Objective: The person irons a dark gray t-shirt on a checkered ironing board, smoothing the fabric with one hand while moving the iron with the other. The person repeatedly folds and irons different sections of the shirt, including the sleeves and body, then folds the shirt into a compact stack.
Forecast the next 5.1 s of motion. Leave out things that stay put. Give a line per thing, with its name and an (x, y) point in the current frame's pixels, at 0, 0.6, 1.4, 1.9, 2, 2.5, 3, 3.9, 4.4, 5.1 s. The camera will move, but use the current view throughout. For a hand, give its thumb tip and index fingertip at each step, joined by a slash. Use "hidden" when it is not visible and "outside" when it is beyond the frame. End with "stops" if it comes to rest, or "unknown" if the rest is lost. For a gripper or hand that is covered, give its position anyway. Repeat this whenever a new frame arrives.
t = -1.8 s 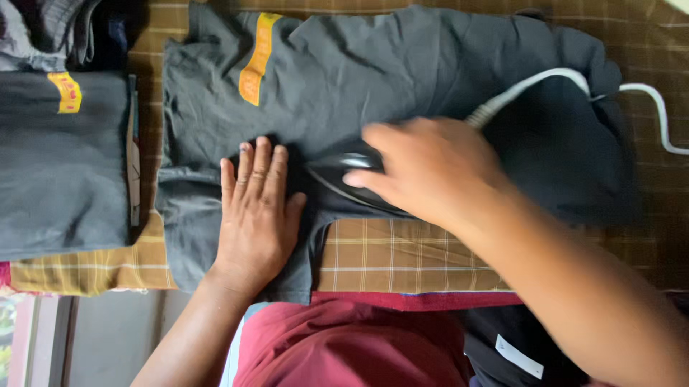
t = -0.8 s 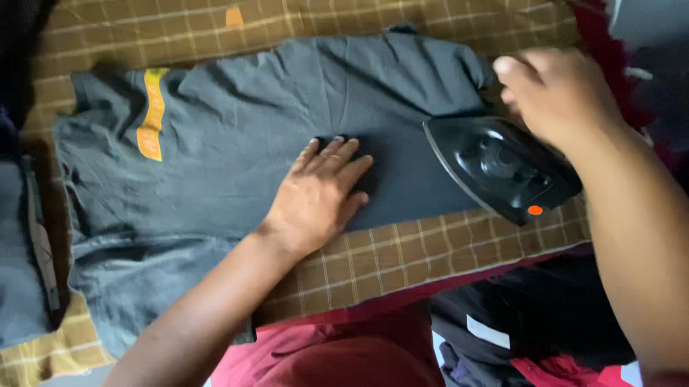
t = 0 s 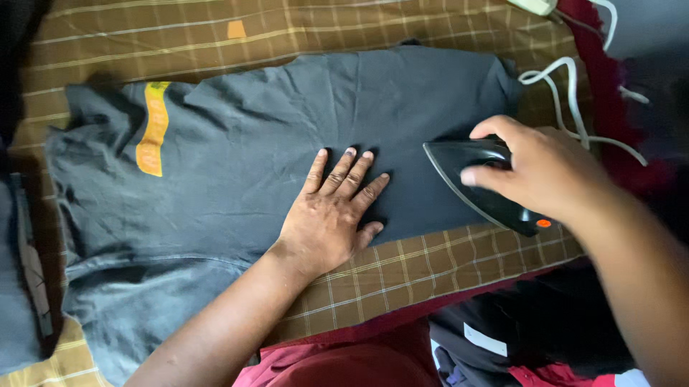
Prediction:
black electric iron with white cord: (497, 181) (524, 163) (523, 166) (484, 134) (442, 149) (337, 167) (269, 195) (155, 227) (133, 245) (178, 215)
dark gray t-shirt with long yellow-orange stripe logo: (291, 161) (291, 161) (291, 161) (291, 161) (291, 161) (291, 161) (291, 161) (288, 187) (276, 193) (276, 171)
left hand: (380, 227)/(388, 176) (379, 227)/(385, 172) (433, 283)/(453, 213) (401, 301)/(415, 222) (390, 296)/(402, 228) (307, 259)/(315, 251) (113, 286)/(38, 273) (95, 310)/(78, 302) (94, 319)/(76, 315) (173, 266)/(84, 220)
right hand: (465, 176)/(475, 142) (502, 132)/(524, 114) (493, 148)/(512, 117) (458, 132)/(458, 100) (415, 160)/(410, 126) (296, 172)/(298, 137) (217, 203)/(224, 165) (97, 241)/(103, 204) (76, 262)/(83, 231) (123, 221)/(138, 182)

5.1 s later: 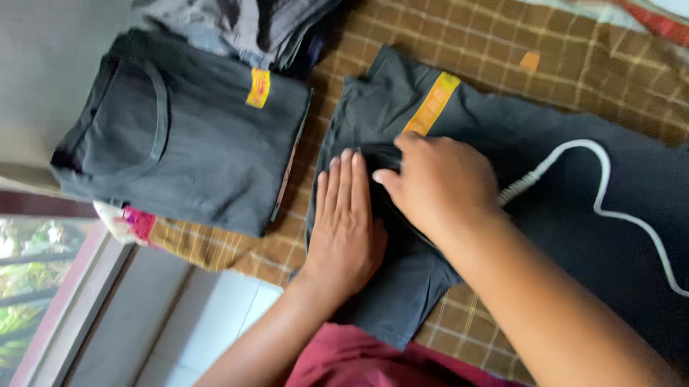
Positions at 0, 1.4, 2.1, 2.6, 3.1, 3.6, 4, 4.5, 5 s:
black electric iron with white cord: (415, 193) (552, 258) (667, 304) outside outside (542, 226) (666, 313) outside outside
left hand: (377, 228)/(359, 158) (433, 210)/(418, 147) (432, 207)/(418, 146) (496, 270)/(506, 203) (493, 279)/(501, 205) (483, 270)/(466, 184) (484, 263)/(462, 182) (484, 267)/(465, 184) (484, 268)/(467, 187)
right hand: (387, 176)/(405, 150) (527, 238)/(543, 205) (630, 263)/(662, 245) (688, 284)/outside outside (497, 214)/(506, 184) (628, 272)/(654, 265) outside outside

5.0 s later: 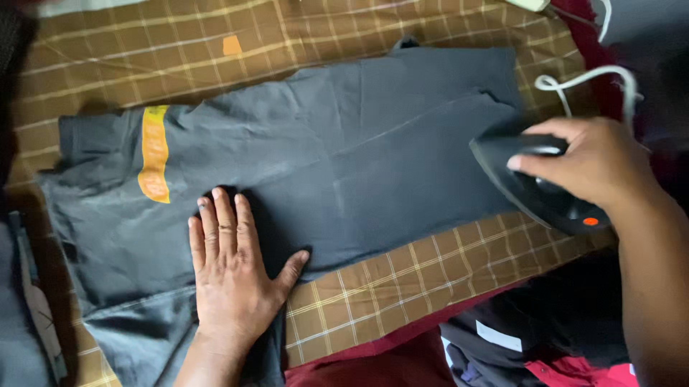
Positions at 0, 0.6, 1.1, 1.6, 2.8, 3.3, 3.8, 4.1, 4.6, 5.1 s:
black electric iron with white cord: (544, 177) (460, 196) (468, 181) (338, 207) (564, 140) stops
dark gray t-shirt with long yellow-orange stripe logo: (293, 177) (293, 177) (293, 177) (293, 177) (328, 168) (330, 197) (321, 227) (327, 228) (334, 217) (339, 213)
left hand: (306, 254)/(238, 196) (296, 248)/(237, 196) (295, 244)/(236, 196) (289, 255)/(216, 209) (142, 328)/(98, 315) outside outside/(70, 368) (243, 312)/(194, 261) (170, 142)/(128, 138) (148, 154)/(190, 117)
right hand: (509, 162)/(528, 134) (409, 204)/(411, 175) (445, 184)/(440, 151) (292, 192)/(306, 172) (526, 173)/(548, 169) (564, 198)/(580, 199) (527, 215)/(532, 200) (508, 192)/(519, 164) (420, 82)/(424, 65) (462, 18)/outside

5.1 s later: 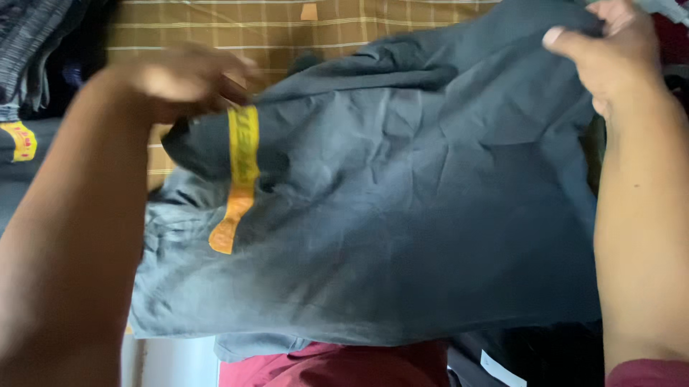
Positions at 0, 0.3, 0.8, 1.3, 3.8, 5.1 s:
black electric iron with white cord: (676, 113) hidden hidden hidden (526, 219) (216, 155)
dark gray t-shirt with long yellow-orange stripe logo: (371, 204) (377, 210) (383, 213) (376, 180) (355, 183) (355, 183)
left hand: (215, 103)/(258, 79) (294, 143)/(298, 147) (307, 151)/(291, 159) unknown
right hand: (547, 33)/(563, 15) (549, 66)/(579, 20) (549, 87)/(567, 53) (560, 60)/(593, 32) (544, 181)/(583, 165) (314, 144)/(367, 126)

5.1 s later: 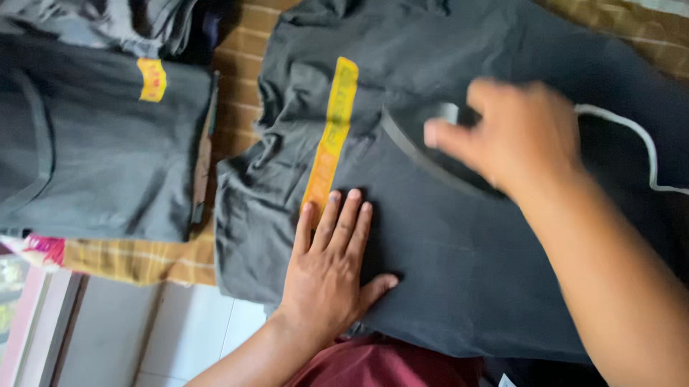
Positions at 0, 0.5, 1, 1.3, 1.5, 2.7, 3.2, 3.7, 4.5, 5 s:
black electric iron with white cord: (452, 145) (429, 204) (378, 73) (380, 124) (359, 180) (323, 146) (297, 192) (311, 221) (356, 221) (413, 144)
dark gray t-shirt with long yellow-orange stripe logo: (452, 188) (461, 184) (456, 174) (461, 174) (458, 169) (430, 182) (421, 186) (428, 185) (434, 179) (434, 179)
left hand: (396, 282)/(368, 208) (309, 29)/(271, 19) (295, 5)/outside (282, 10)/outside (283, 8)/outside (247, 178)/(214, 137) (208, 205)/(187, 190) (216, 244)/(187, 228) (291, 207)/(268, 153) (328, 216)/(287, 158)
right hand: (428, 139)/(486, 134) (411, 212)/(454, 204) (347, 48)/(396, 39) (343, 97)/(398, 100) (334, 179)/(384, 176) (285, 115)/(333, 115) (258, 171)/(308, 163) (278, 207)/(323, 199) (330, 229)/(369, 213) (385, 138)/(437, 138)

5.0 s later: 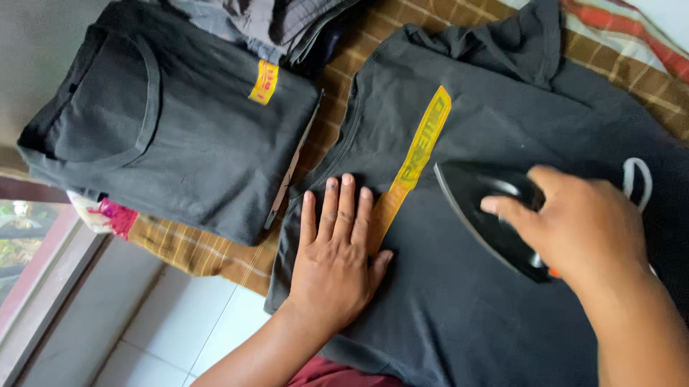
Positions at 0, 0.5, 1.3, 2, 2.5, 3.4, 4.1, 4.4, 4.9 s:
black electric iron with white cord: (501, 215) (418, 74) (374, 121) (380, 264) (484, 208) outside (597, 259) outside outside
left hand: (391, 258)/(371, 194) (388, 261)/(387, 206) (304, 247)/(273, 178) (340, 224)/(350, 165) (421, 246)/(416, 186) (421, 250)/(418, 189) (422, 253)/(415, 189) stops
right hand: (475, 203)/(526, 216) (397, 42)/(446, 27) (367, 42)/(371, 81) (348, 224)/(359, 233) (469, 175)/(510, 188) (679, 335)/outside (602, 227)/(641, 245) outside outside

